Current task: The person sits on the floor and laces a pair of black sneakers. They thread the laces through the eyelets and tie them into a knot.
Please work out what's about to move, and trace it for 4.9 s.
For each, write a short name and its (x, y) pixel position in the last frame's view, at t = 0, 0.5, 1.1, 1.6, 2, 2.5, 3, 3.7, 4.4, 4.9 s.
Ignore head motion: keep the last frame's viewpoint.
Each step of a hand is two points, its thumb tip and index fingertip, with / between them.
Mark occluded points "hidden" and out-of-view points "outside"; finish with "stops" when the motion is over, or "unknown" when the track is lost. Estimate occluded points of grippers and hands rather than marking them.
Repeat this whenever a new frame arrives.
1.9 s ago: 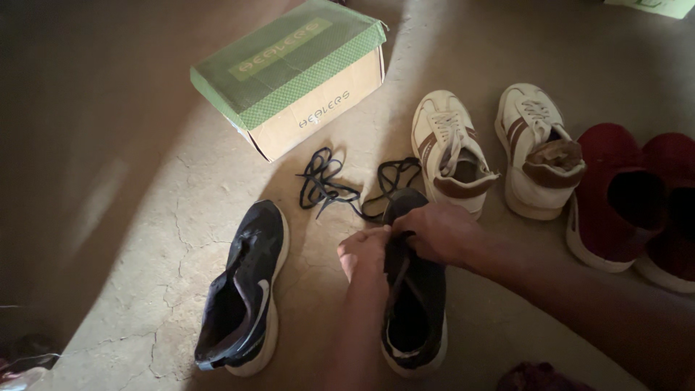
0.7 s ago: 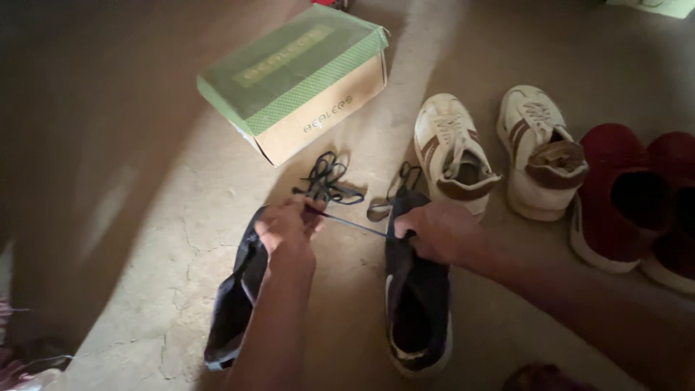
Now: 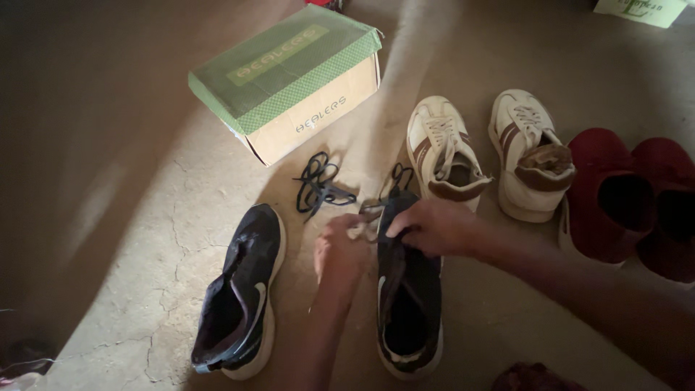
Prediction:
black sneaker with white sole: (409, 285) (407, 278) (412, 278) (414, 270) (411, 272) (404, 269) (399, 266) (401, 262) (404, 265) (407, 262)
black shoelace: (378, 209) (388, 201) (390, 201) (372, 199) (368, 188) (368, 184) (356, 179) (363, 182) stops
left hand: (363, 231)/(345, 226) (399, 235)/(382, 228) (397, 232)/(386, 224) (370, 234)/(362, 224) (376, 236)/(373, 241) (359, 229)/(353, 228) (371, 224)/(356, 211) (385, 215)/(372, 215) (376, 207)/(382, 218) (376, 214)/(381, 226)
right hand: (407, 241)/(392, 234) (410, 237)/(441, 245) (407, 238)/(428, 231) (405, 227)/(412, 217) (392, 235)/(389, 235) (403, 239)/(399, 236) (425, 215)/(423, 208) (407, 244)/(383, 227) (414, 241)/(396, 238) (420, 245)/(396, 231)

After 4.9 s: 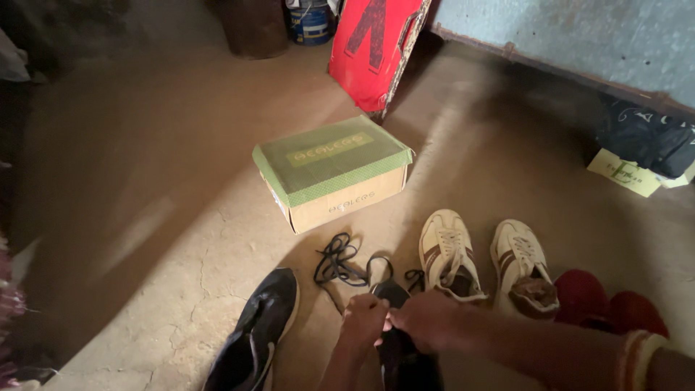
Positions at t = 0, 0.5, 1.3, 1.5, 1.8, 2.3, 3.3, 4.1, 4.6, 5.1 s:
black sneaker with white sole: (405, 352) (412, 364) (417, 366) (415, 363) (418, 351) (416, 347) (418, 344) (421, 349) (420, 351) (422, 354)
black shoelace: (378, 274) (380, 277) (383, 279) (381, 279) (369, 300) (359, 302) (343, 308) (345, 311) stops
left hand: (386, 303)/(388, 314) (378, 310)/(379, 323) (395, 328)/(392, 325) (381, 335)/(373, 331) (349, 329)/(345, 322) (329, 322)/(322, 317) (388, 325)/(384, 309) (395, 321)/(379, 313) (389, 318)/(382, 314) (385, 319)/(376, 315)
right hand: (419, 340)/(400, 322) (415, 341)/(399, 327) (426, 346)/(428, 338) (424, 342)/(428, 333) (430, 329)/(433, 321) (430, 320)/(433, 315) (425, 318)/(412, 301) (413, 324)/(411, 309) (418, 329)/(401, 308) (409, 326)/(397, 310)

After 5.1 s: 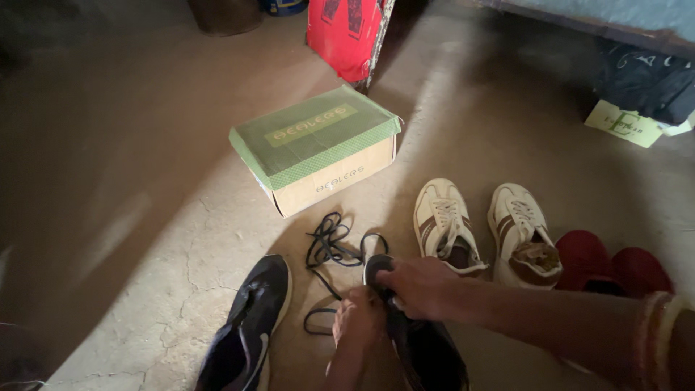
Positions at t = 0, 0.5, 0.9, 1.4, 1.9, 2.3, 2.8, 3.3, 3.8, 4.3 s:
black shoelace: (336, 296) (333, 294) (332, 293) (336, 288) (356, 294) (341, 293) (367, 263) (374, 262) (378, 262) (366, 251)
left hand: (379, 297)/(369, 293) (380, 295)/(372, 293) (378, 306)/(379, 303) (375, 311)/(382, 312) (345, 300)/(345, 295) (379, 302)/(365, 291) (389, 265)/(390, 261) (378, 280)/(385, 287) (379, 250)/(382, 254) (355, 254)/(361, 264)
right hand: (402, 303)/(389, 287) (390, 307)/(376, 302) (389, 301)/(377, 305) (394, 300)/(387, 291) (424, 263)/(412, 266) (423, 297)/(418, 287) (389, 252)/(397, 260) (403, 214)/(402, 212) (389, 282)/(386, 279) (367, 256)/(375, 272)

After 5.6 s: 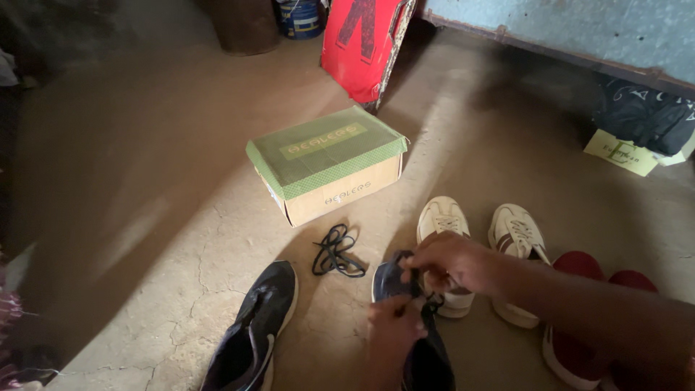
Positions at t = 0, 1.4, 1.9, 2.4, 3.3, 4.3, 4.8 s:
black shoelace: (414, 283) (393, 275) (398, 277) (399, 281) (388, 252) (390, 250) (396, 254)
left hand: (416, 302)/(422, 308) (368, 260)/(380, 260) (386, 272)/(390, 270) (394, 271)/(396, 267) (327, 216)/(331, 217) (402, 281)/(392, 270) (396, 271)/(392, 271)
right hand: (410, 260)/(413, 270) (396, 262)/(389, 264) (401, 262)/(398, 265) (401, 264)/(399, 265) (424, 260)/(424, 263) (386, 211)/(376, 217) (416, 245)/(410, 245)

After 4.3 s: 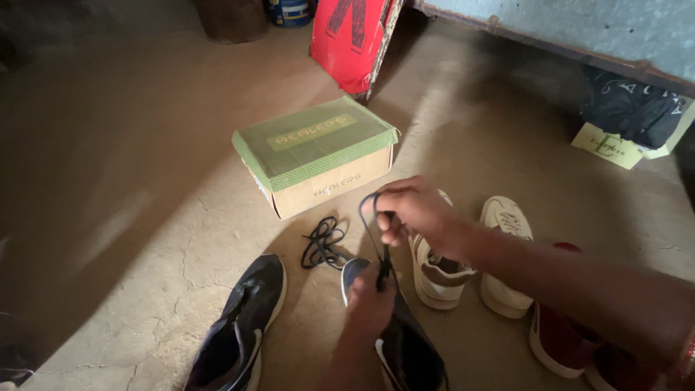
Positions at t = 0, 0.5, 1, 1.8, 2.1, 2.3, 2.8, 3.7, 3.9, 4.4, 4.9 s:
black shoelace: (378, 244) (384, 248) (386, 252) (376, 236) (383, 224) (387, 229) (378, 228) (353, 222) (365, 221) (382, 239) (383, 246)
left hand: (390, 275)/(380, 264) (384, 265)/(380, 265) (382, 251)/(382, 252) (367, 233)/(371, 218) (388, 230)/(376, 210) (373, 222)/(371, 205) (349, 219)/(353, 221) (275, 200)/(279, 192) (276, 197)/(281, 187) (353, 227)/(361, 229) (381, 271)/(381, 268)
right hand: (373, 204)/(363, 211) (404, 239)/(398, 238) (403, 261)/(390, 259) (391, 224)/(387, 228) (384, 219)/(383, 226) (402, 196)/(398, 194) (422, 176)/(415, 175) (436, 157)/(440, 156) (443, 157)/(445, 155) (418, 216)/(414, 223) (396, 283)/(398, 281)

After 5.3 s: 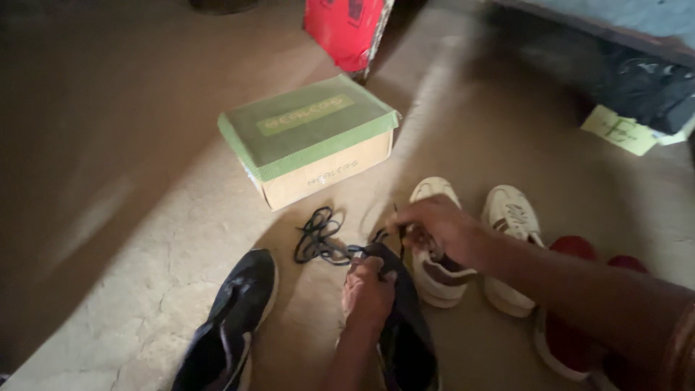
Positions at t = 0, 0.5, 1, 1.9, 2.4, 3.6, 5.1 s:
black sneaker with white sole: (400, 321) (400, 321) (400, 321) (400, 321) (397, 324) (395, 326) (401, 359)
black shoelace: (382, 236) (395, 216) (401, 216) (386, 238) (387, 235) (381, 239) (373, 268)
left hand: (389, 275)/(380, 263) (361, 262)/(360, 262) (373, 246)/(362, 224) (367, 270)/(358, 271) (373, 281)/(365, 283) (381, 306)/(366, 296) (397, 331)/(396, 313)
right hand: (401, 218)/(394, 229) (440, 172)/(427, 180) (427, 179)/(417, 188) (414, 245)/(410, 244) (384, 281)/(386, 286) (381, 289)/(381, 295) (402, 293)/(408, 288)

